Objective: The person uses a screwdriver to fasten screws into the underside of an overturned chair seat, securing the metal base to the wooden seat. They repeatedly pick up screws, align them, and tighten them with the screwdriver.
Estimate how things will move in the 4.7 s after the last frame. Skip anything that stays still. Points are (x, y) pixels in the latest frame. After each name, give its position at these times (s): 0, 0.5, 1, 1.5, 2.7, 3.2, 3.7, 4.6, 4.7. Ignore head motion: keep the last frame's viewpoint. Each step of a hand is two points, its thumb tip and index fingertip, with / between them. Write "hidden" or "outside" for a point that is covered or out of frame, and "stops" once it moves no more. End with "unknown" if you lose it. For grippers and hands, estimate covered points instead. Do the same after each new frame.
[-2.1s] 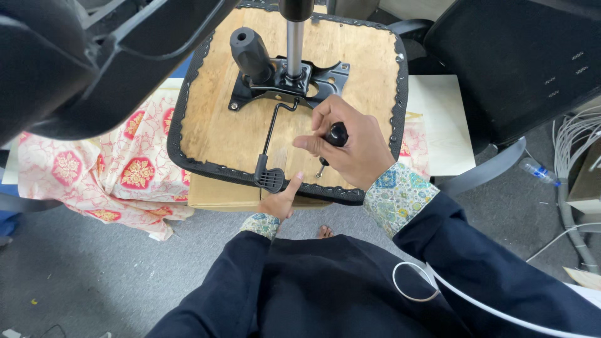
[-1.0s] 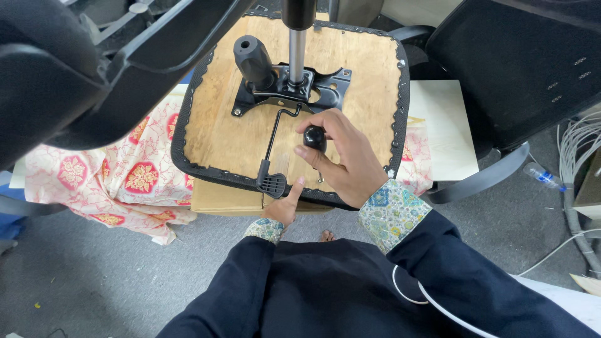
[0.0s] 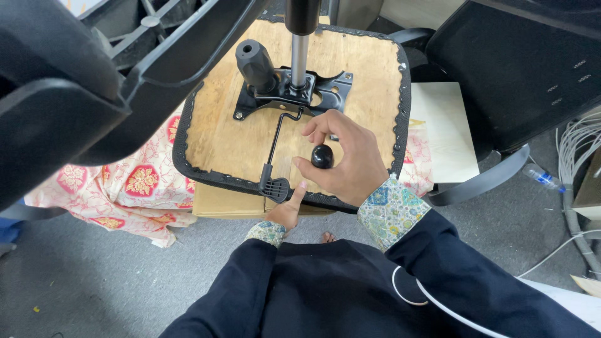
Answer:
black-handled screwdriver: (322, 158) (316, 148) (332, 156) (321, 156) (336, 153) (330, 154) (332, 151) (328, 148) (325, 147)
left hand: (292, 206)/(307, 181) (297, 209)/(303, 182) (299, 211)/(304, 181) (299, 208)/(302, 184) (298, 210)/(303, 182) (294, 217)/(302, 181) (299, 208)/(303, 182) (301, 196)/(303, 189) (304, 197)/(306, 184)
right hand: (297, 160)/(321, 142) (299, 157)/(302, 139) (295, 159)/(318, 147) (300, 164)/(318, 143) (304, 152)/(318, 142) (304, 155)/(331, 138) (310, 151)/(315, 135) (308, 155)/(313, 135) (306, 152)/(310, 133)

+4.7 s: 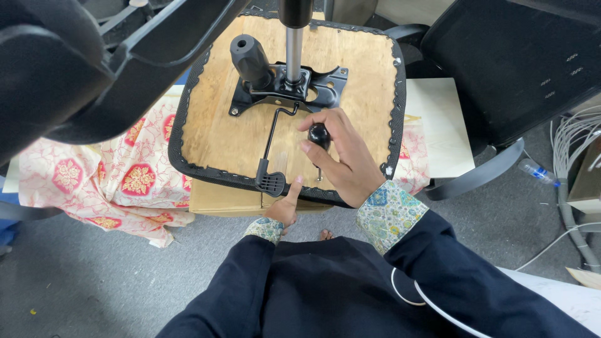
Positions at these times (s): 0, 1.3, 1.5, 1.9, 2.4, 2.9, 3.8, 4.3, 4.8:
black-handled screwdriver: (319, 141) (333, 149) (328, 150) (321, 148) (328, 150) (321, 153) (324, 153) (315, 143) (328, 148)
left hand: (301, 193)/(303, 181) (294, 208)/(298, 180) (294, 208)/(298, 179) (297, 205)/(299, 179) (297, 201)/(298, 182) (297, 183)/(299, 207) (297, 202)/(301, 176) (297, 204)/(302, 174) (299, 198)/(301, 176)
right hand: (301, 146)/(304, 127) (300, 146)/(321, 140) (294, 148)/(311, 137) (298, 151)/(315, 134) (296, 147)/(313, 137) (295, 151)/(320, 138) (292, 146)/(315, 142) (298, 147)/(299, 131) (296, 146)/(311, 139)

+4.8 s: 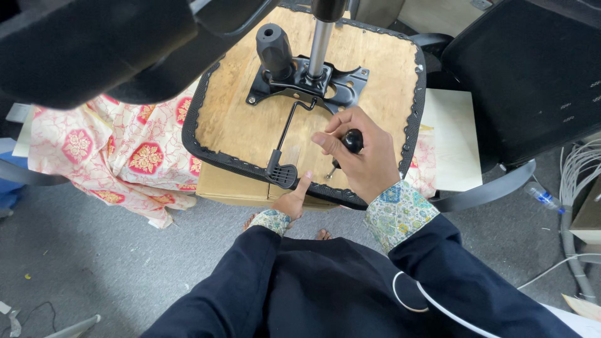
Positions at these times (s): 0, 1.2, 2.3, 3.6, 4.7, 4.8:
black-handled screwdriver: (348, 146) (341, 141) (333, 146) (351, 150) stops
left hand: (305, 195)/(310, 173) (301, 203)/(311, 170) (302, 188)/(307, 191) (306, 188)/(310, 179) (304, 176)/(310, 202) (307, 180)/(315, 185)
right hand: (317, 139)/(332, 134) (324, 141)/(325, 125) (309, 148)/(336, 133) (317, 143)/(338, 135) (348, 137)/(351, 122) (346, 141)/(347, 123)

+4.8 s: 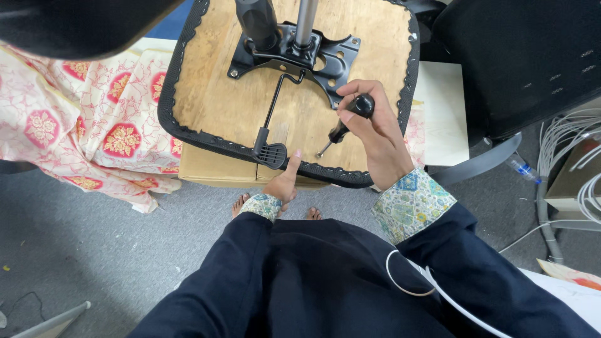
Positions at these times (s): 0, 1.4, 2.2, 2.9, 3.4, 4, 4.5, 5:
left hand: (298, 159)/(306, 165) (294, 149)/(292, 192) stops
right hand: (341, 113)/(341, 95) (314, 110)/(322, 92) (339, 124)/(345, 101) (331, 124)/(342, 92) (333, 109)/(360, 109) (349, 133)/(353, 114) (347, 126)/(350, 91) (341, 111)/(359, 84)

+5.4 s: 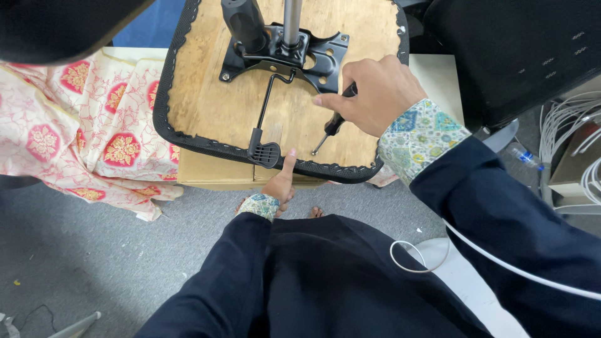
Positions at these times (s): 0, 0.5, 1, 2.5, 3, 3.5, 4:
right hand: (321, 104)/(355, 101) (327, 130)/(332, 112) (329, 123)/(338, 86) (326, 117)/(346, 103) (334, 122)/(343, 110) (339, 126)/(344, 94) (319, 114)/(353, 111)

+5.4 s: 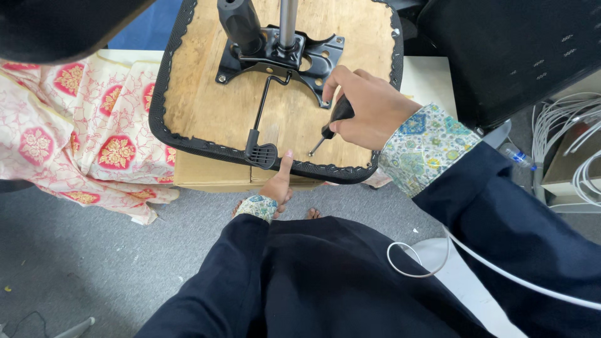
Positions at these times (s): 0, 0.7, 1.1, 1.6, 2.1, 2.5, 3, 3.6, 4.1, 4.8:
black-handled screwdriver: (335, 120) (337, 123) (334, 121) (327, 120) (336, 130) (336, 128) (335, 130) (324, 129) (255, 98) (211, 97)
left hand: (288, 150)/(286, 192) (288, 151)/(282, 193) (287, 150)/(283, 193) (289, 151)/(283, 194) (288, 152)/(285, 195) (290, 153)/(284, 195) (290, 175)/(287, 186) (243, 173)/(224, 182) (220, 133)/(204, 149) (211, 129)/(187, 126)
right hand: (325, 126)/(326, 98) (327, 111)/(351, 110) (346, 122)/(338, 112) (316, 130)/(331, 113) (319, 122)/(354, 112) (336, 133)/(348, 119) (326, 115)/(356, 112) (317, 111)/(334, 99) (257, 97)/(277, 78) (203, 104)/(215, 82)

